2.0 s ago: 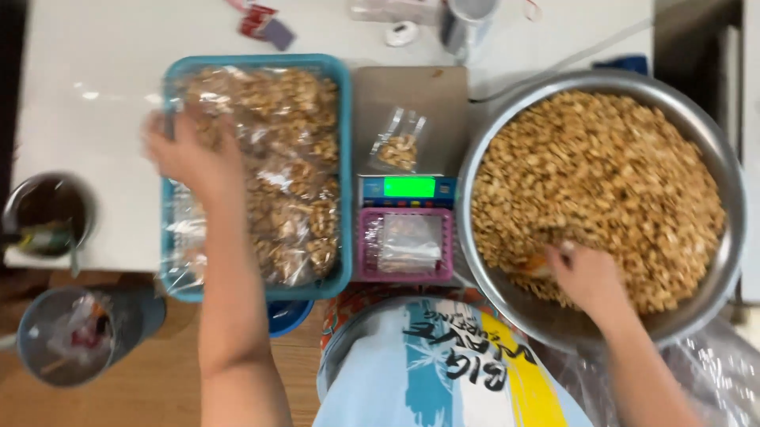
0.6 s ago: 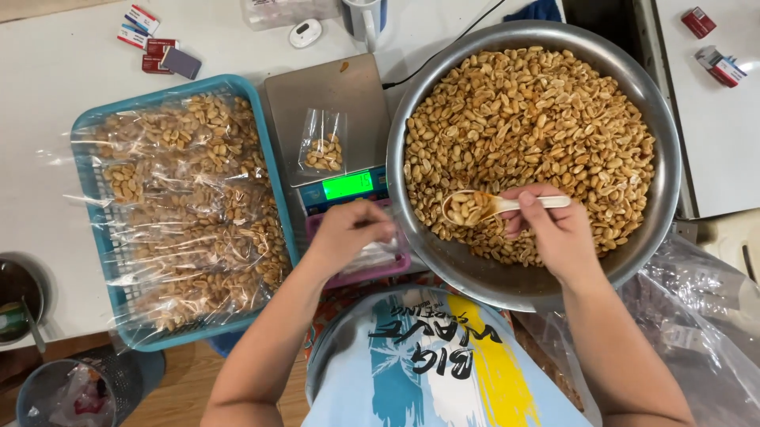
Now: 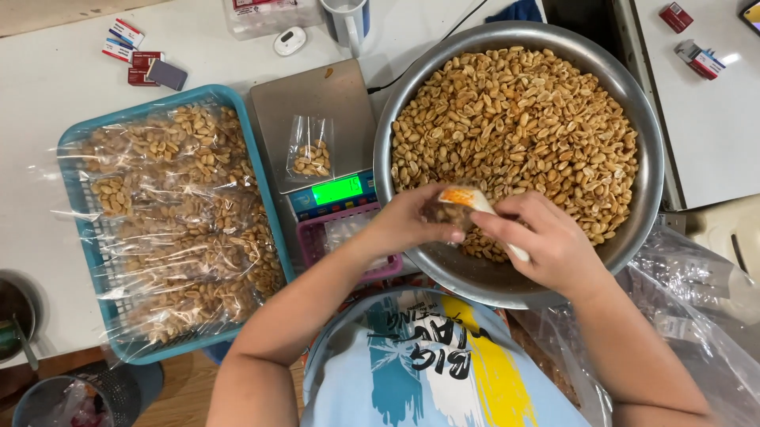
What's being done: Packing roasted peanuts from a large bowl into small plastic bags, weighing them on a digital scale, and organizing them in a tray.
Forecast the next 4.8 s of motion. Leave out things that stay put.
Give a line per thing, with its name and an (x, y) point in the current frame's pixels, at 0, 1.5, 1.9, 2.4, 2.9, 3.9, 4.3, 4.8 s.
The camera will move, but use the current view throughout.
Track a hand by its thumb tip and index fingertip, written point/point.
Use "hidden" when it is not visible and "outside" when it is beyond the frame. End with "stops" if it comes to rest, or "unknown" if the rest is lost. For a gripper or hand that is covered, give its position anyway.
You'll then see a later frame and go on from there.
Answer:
white plastic spoon: (484, 213) (540, 186) (533, 189) (486, 204) (463, 216) (464, 197) (475, 204) (484, 207)
small clear peanut bag: (311, 152) (445, 209) (410, 189) (310, 148) stops
small clear peanut bag: (444, 213) (315, 148) (315, 148) (199, 131) (117, 182) stops
small clear peanut bag: hidden hidden hidden hidden hidden hidden (359, 230) (452, 212)
left hand: (464, 237)/(461, 202) (447, 237)/(441, 171) (405, 184)/(413, 170) (200, 123)/(183, 119) (109, 196)/(92, 180) (370, 251)/(358, 243) (371, 240)/(359, 236) (444, 236)/(441, 212)
right hand: (493, 226)/(482, 221) (553, 200)/(541, 193) (543, 209)/(536, 202) (500, 217)/(491, 210) (475, 224)/(470, 211) (472, 188)/(462, 190) (497, 194)/(483, 193) (493, 210)/(483, 211)

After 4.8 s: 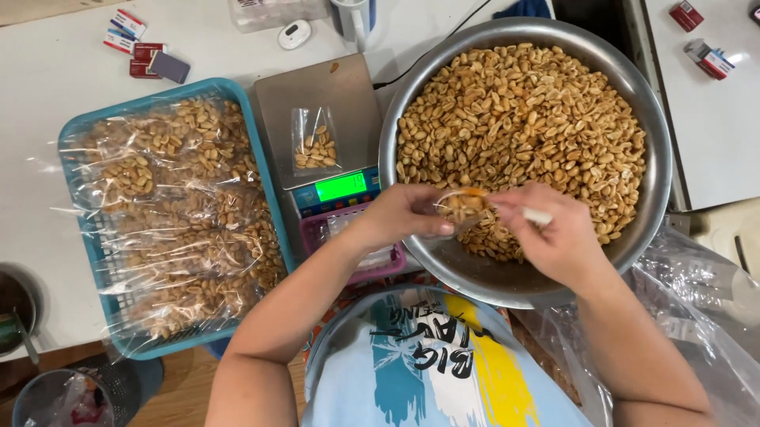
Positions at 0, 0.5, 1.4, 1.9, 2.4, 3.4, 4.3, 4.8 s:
white plastic spoon: (493, 205) (550, 176) (515, 184) (496, 210) (471, 208) (511, 206) (552, 178) (456, 211)
small clear peanut bag: (315, 144) (315, 144) (165, 149) (125, 168) hidden hidden hidden hidden
small clear peanut bag: (458, 210) (486, 209) (321, 149) (321, 149) (321, 149) (321, 149) (321, 149) (285, 114)
small clear peanut bag: hidden hidden hidden hidden hidden (397, 211) (393, 179) (321, 171)
left hand: (451, 234)/(449, 209) (508, 240)/(492, 171) (137, 151)/(111, 151) (149, 158)/(97, 157) (363, 248)/(354, 223) (402, 233)/(395, 220) (403, 167)/(411, 171) (278, 117)/(276, 112)
right hand: (503, 208)/(492, 209) (559, 195)/(550, 191) (527, 195)/(523, 186) (494, 211)/(499, 212) (462, 203)/(470, 219) (535, 198)/(518, 195) (557, 197)/(553, 192) (456, 212)/(454, 209)

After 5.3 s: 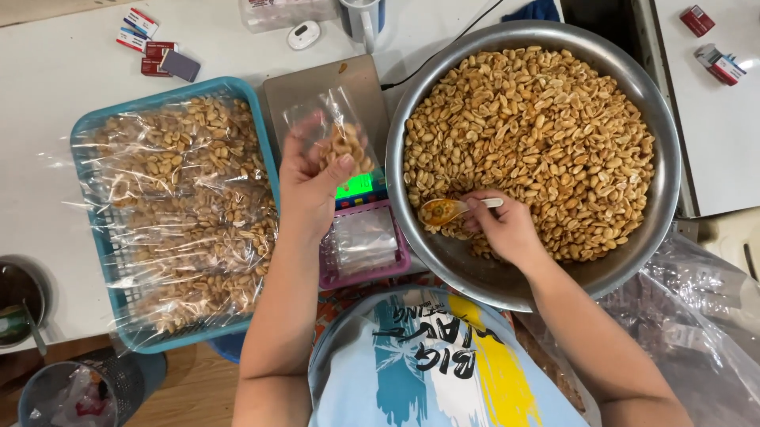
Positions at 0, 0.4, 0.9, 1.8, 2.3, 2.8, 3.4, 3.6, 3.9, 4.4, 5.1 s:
white plastic spoon: (463, 208) (538, 186) (548, 189) (467, 226) (549, 187) (544, 194) (520, 190) (509, 193) (504, 221) (479, 192) (501, 209)
small clear peanut bag: (336, 140) (428, 202) (445, 208) (314, 145) (314, 145) (314, 145) (149, 143) (130, 170) hidden hidden hidden
small clear peanut bag: (338, 170) (338, 170) (338, 170) (298, 111) (451, 214) (343, 149) (322, 141) stops
left hand: (342, 154)/(320, 125) (439, 236)/(430, 180) (433, 202)/(445, 188) (272, 112)/(266, 102) (457, 241)/(456, 185) (342, 141)/(348, 136) (158, 149)/(143, 134) (178, 162)/(166, 160) (234, 150)/(227, 146) (377, 238)/(367, 223) (382, 230)/(373, 223)
right hand: (472, 200)/(465, 199) (554, 189)/(542, 179) (557, 211)/(551, 202) (477, 224)/(466, 221) (566, 205)/(555, 193) (556, 212)/(551, 208) (533, 205)/(529, 198) (521, 209)/(518, 201) (497, 215)/(508, 221) (464, 191)/(464, 201) (517, 202)/(505, 201)

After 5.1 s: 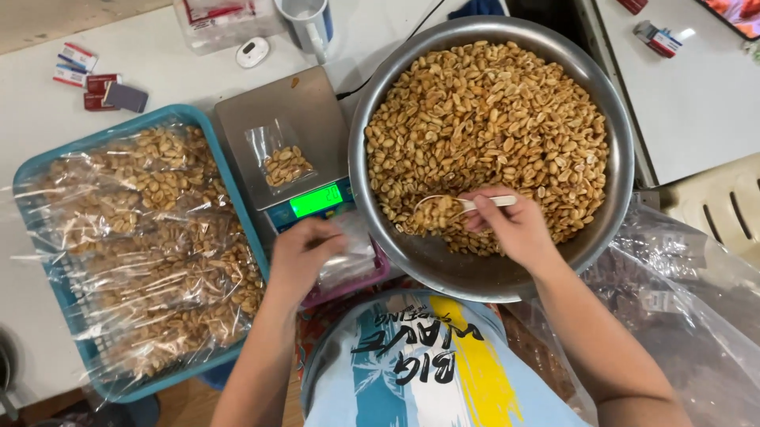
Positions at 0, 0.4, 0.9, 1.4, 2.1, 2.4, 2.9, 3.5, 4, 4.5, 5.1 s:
white plastic spoon: (465, 206) (487, 199) (510, 180) (456, 208) (444, 241) (455, 249) (469, 242) (468, 237) (465, 237) (478, 206) (436, 219)
small clear peanut bag: (281, 159) (281, 159) (281, 159) (242, 138) (404, 202) (425, 210) (436, 228) (344, 172) (439, 203) (285, 154) (298, 166)
small clear peanut bag: (342, 241) (413, 231) (422, 205) (271, 171) (271, 171) (271, 171) (271, 171) (271, 171) (271, 171) (271, 171) (259, 129)
left hand: (351, 243)/(341, 238) (406, 229)/(401, 221) (434, 210)/(434, 191) (247, 136)/(240, 123) (418, 215)/(407, 185) (425, 222)/(433, 196) (432, 215)/(443, 210) (340, 151)/(346, 150) (433, 178)/(438, 177) (276, 144)/(286, 151) (259, 129)/(239, 114)
right hand: (479, 198)/(468, 199) (504, 190)/(490, 190) (523, 203)/(514, 203) (470, 217)/(461, 213) (441, 234)/(432, 221) (448, 240)/(436, 225) (465, 231)/(451, 193) (463, 233)/(451, 203) (465, 233)/(451, 203) (479, 211)/(472, 202) (440, 228)/(434, 220)

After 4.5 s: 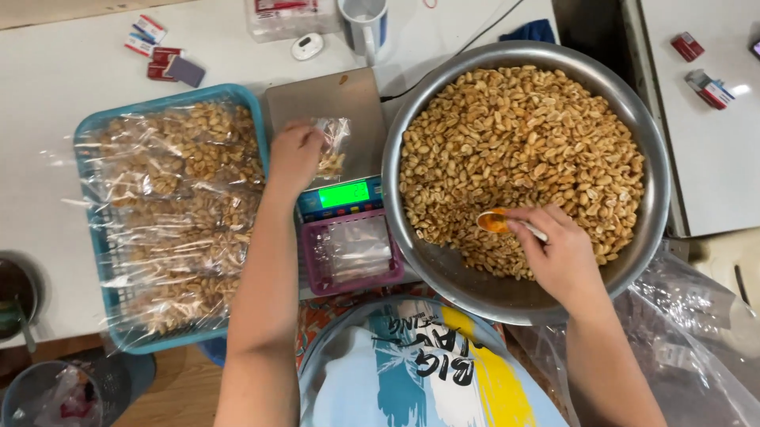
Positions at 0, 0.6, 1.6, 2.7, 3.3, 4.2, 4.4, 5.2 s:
white plastic spoon: (508, 222) (465, 227) (496, 262) (440, 218) (469, 224) (491, 207) (480, 211) (465, 223)
small clear peanut bag: (329, 142) (339, 155) (339, 155) (295, 95) (359, 174) (339, 157) stops
small clear peanut bag: (329, 164) (319, 111) (462, 245) (329, 151) (329, 151) (216, 156) (203, 162) (243, 163)
left hand: (323, 132)/(330, 140) (315, 114)/(301, 96) (468, 225)/(466, 230) (278, 101)/(270, 85) (380, 194)/(360, 146) (205, 155)/(189, 135) (218, 165)/(200, 152) (371, 254)/(363, 232)
right hand: (508, 226)/(503, 217) (468, 236)/(463, 228) (497, 254)/(480, 226) (443, 224)/(444, 217) (483, 220)/(471, 217) (501, 226)/(498, 218) (490, 231)/(486, 221) (460, 215)/(464, 228)

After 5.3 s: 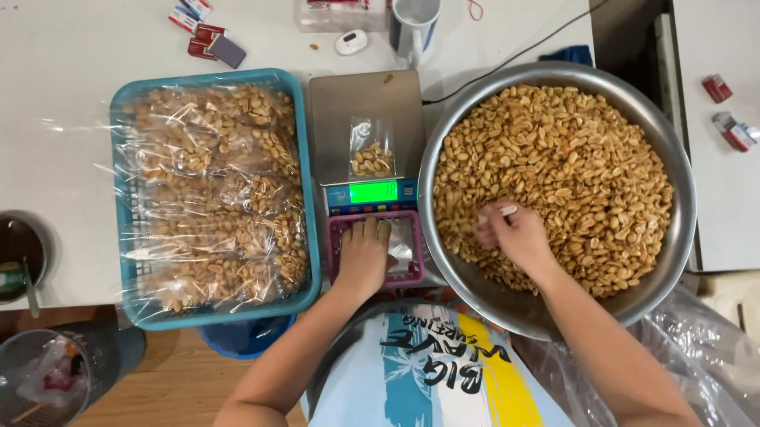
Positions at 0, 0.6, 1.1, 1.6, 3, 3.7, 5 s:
white plastic spoon: (493, 216) (509, 228) (516, 231) (562, 221) (488, 233) (570, 218) (501, 227)
small clear peanut bag: (372, 154) (372, 154) (372, 154) (372, 154) (349, 123) (456, 217) (372, 158)
small clear peanut bag: hidden (391, 246) (393, 230) (488, 226) (379, 159) (379, 159) (256, 119)
left hand: (392, 260)/(385, 229) (400, 271)/(394, 257) (399, 239)/(396, 239) (485, 226)/(483, 222) (355, 124)/(355, 109) (471, 244)/(463, 198) (281, 138)/(267, 125)
right hand: (485, 211)/(478, 218) (529, 222)/(517, 222) (538, 222)/(526, 223) (584, 224)/(570, 220) (495, 237)/(489, 229) (581, 233)/(574, 219) (509, 243)/(505, 229)

